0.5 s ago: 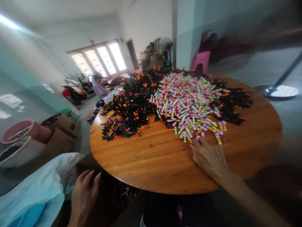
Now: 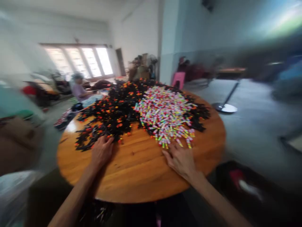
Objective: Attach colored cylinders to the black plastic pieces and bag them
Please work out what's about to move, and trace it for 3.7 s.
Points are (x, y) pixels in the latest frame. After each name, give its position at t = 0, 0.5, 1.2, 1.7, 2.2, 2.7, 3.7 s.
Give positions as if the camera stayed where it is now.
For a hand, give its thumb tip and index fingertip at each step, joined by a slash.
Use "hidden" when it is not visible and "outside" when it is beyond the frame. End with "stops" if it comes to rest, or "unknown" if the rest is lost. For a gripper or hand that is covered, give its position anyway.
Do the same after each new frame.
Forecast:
black plastic piece: hidden (120, 146) (139, 155) (142, 157) (142, 156) (143, 157) (142, 161)
pink and yellow patterned cylinder: hidden hidden hidden (159, 149) (149, 152) (150, 154) (146, 160)
left hand: (113, 143)/(115, 140) (121, 148)/(121, 147) (138, 157)/(140, 157) (141, 159)/(144, 158) (142, 160)/(146, 157) (143, 161)/(147, 157) (141, 162)/(147, 161)
right hand: (166, 149)/(168, 143) (169, 152)/(168, 150) (168, 155)/(164, 148) (162, 154)/(160, 150) (151, 154)/(147, 155) (151, 155)/(147, 157) (151, 160)/(148, 164)

